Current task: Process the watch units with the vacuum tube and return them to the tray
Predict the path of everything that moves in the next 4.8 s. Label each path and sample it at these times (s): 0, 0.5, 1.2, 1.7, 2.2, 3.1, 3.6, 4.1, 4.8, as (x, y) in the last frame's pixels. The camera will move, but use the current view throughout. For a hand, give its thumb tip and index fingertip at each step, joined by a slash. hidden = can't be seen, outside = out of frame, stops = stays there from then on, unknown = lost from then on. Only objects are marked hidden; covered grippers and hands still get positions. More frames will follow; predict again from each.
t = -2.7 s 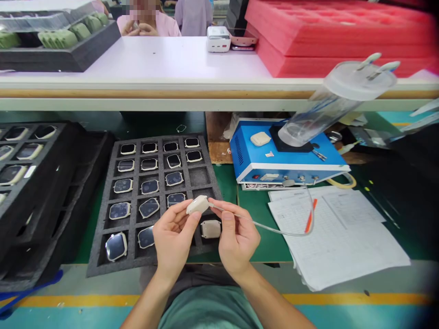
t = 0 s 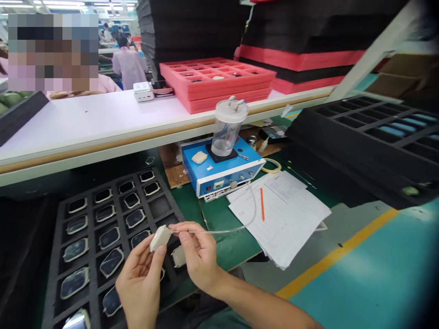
clear vacuum tube: (240, 228) (238, 231) (243, 230) (249, 240) (249, 239) (237, 237) (234, 237) (234, 236) (240, 232)
cream smartwatch unit: (160, 239) (161, 241) (162, 239) (174, 232) stops
cream smartwatch unit: (152, 188) (152, 188) (152, 188) (152, 188) (157, 191) (160, 238) stops
left hand: (165, 244)/(153, 236) (165, 246)/(157, 238) (166, 244)/(156, 237) (168, 237)/(169, 229) (156, 192)/(160, 189) (166, 242)/(154, 237) stops
right hand: (182, 234)/(173, 232) (184, 236)/(175, 235) (185, 234)/(175, 233) (198, 234)/(188, 232) (194, 233)/(185, 233) (187, 239)/(179, 235) (186, 238)/(178, 234) stops

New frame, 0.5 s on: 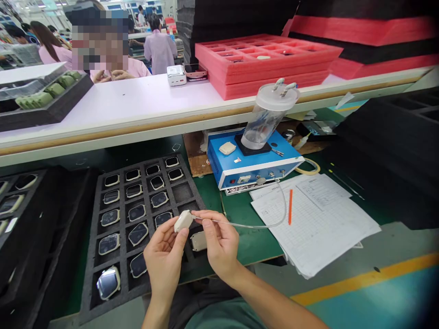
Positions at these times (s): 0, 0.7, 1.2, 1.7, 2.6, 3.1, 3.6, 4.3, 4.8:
clear vacuum tube: (266, 226) (272, 225) (279, 236) (278, 236) (265, 231) (262, 231) (262, 230) (269, 227) (269, 227)
cream smartwatch unit: (183, 221) (184, 220) (194, 215) stops
cream smartwatch unit: (174, 174) (174, 174) (174, 174) (180, 175) (183, 218) stops
left hand: (187, 226)/(179, 218) (188, 224)/(178, 217) (189, 219)/(190, 212) (179, 176)/(182, 173) (188, 223)/(177, 217) stops
right hand: (206, 221)/(197, 218) (208, 219)/(198, 216) (220, 221)/(211, 218) (216, 220)/(208, 218) (209, 223)/(202, 218) (208, 222)/(201, 218) stops

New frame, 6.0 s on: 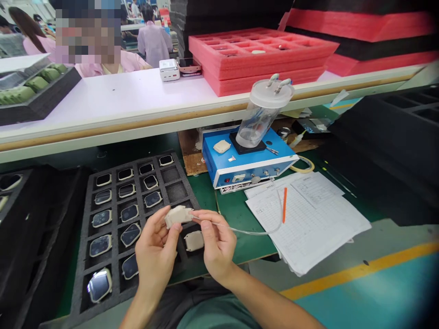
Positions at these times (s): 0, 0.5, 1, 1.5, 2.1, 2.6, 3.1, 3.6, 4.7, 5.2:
cream smartwatch unit: (176, 217) (178, 192) stops
cream smartwatch unit: (165, 161) (165, 161) (170, 165) (176, 220) stops
left hand: (181, 219)/(171, 206) (171, 187)/(170, 179) (170, 166)/(172, 165) (179, 223)/(170, 214) (179, 225)/(169, 217) stops

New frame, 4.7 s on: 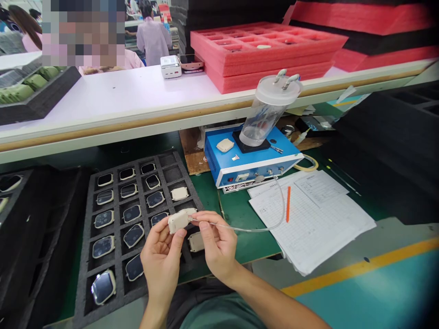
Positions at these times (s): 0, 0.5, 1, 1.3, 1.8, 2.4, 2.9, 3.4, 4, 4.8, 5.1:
clear vacuum tube: (268, 228) (267, 228) (267, 228) (267, 228) (269, 234) (265, 237) (255, 217) (259, 233) stops
cream smartwatch unit: (178, 221) (178, 221) (178, 221) (178, 221) (182, 220) (167, 184) (171, 170) (173, 176) stops
cream smartwatch unit: (168, 260) (168, 260) (168, 260) (168, 260) (168, 260) (168, 260) (168, 260) (172, 258) (167, 233) (182, 227) (183, 227)
left hand: (184, 227)/(172, 218) (184, 227)/(171, 218) (183, 227)/(170, 218) (183, 227)/(169, 218) (185, 222)/(177, 208) (161, 206)/(162, 195) (175, 168)/(175, 168) (177, 263)/(180, 255) (163, 232)/(167, 216) (186, 234)/(183, 218) (187, 233)/(183, 218)
right hand: (203, 223)/(194, 221) (202, 223)/(194, 219) (203, 222)/(194, 220) (203, 223)/(194, 220) (208, 222)/(199, 221) (203, 228)/(194, 228) (198, 219)/(187, 222) (201, 226)/(192, 228) (202, 229)/(194, 228) (202, 233)/(194, 231) (201, 232)/(193, 231)

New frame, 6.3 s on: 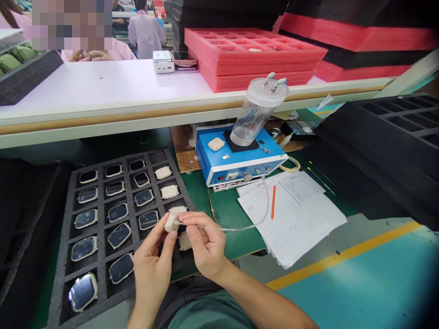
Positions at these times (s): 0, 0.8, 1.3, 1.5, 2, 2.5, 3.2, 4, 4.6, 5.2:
cream smartwatch unit: (171, 222) (173, 223) (172, 222) (172, 222) (172, 223) (172, 223) (172, 222) (173, 223) (167, 236) (169, 258)
cream smartwatch unit: (148, 219) (148, 219) (148, 219) (148, 219) (148, 219) (148, 219) (148, 219) (148, 219) (148, 219) (157, 224)
left hand: (175, 229)/(169, 214) (176, 230)/(170, 215) (175, 229)/(168, 214) (174, 230)/(169, 215) (175, 230)/(169, 215) (175, 230)/(169, 215) (176, 230)/(169, 215) (175, 230)/(169, 216) (160, 243)/(164, 225) (150, 228)/(159, 220)

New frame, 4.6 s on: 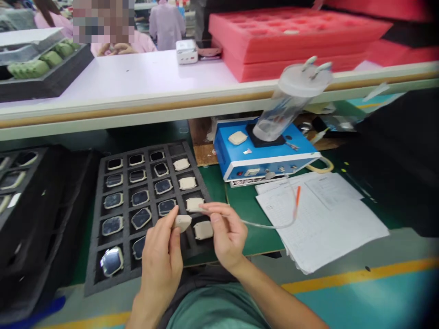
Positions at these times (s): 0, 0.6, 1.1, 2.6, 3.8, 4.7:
clear vacuum tube: (276, 227) (271, 226) (269, 226) (265, 225) (270, 220) (269, 221)
cream smartwatch unit: (182, 223) (183, 244) stops
cream smartwatch unit: (167, 207) (174, 211) (182, 215) stops
left hand: (177, 228)/(182, 212) (167, 214)/(176, 208) (184, 218)/(173, 202) (190, 223)/(183, 212) stops
right hand: (214, 215)/(205, 214) (211, 216)/(206, 213) (207, 219)/(201, 216) (205, 220)/(198, 216) (206, 215)/(197, 213) (205, 216)/(197, 212)

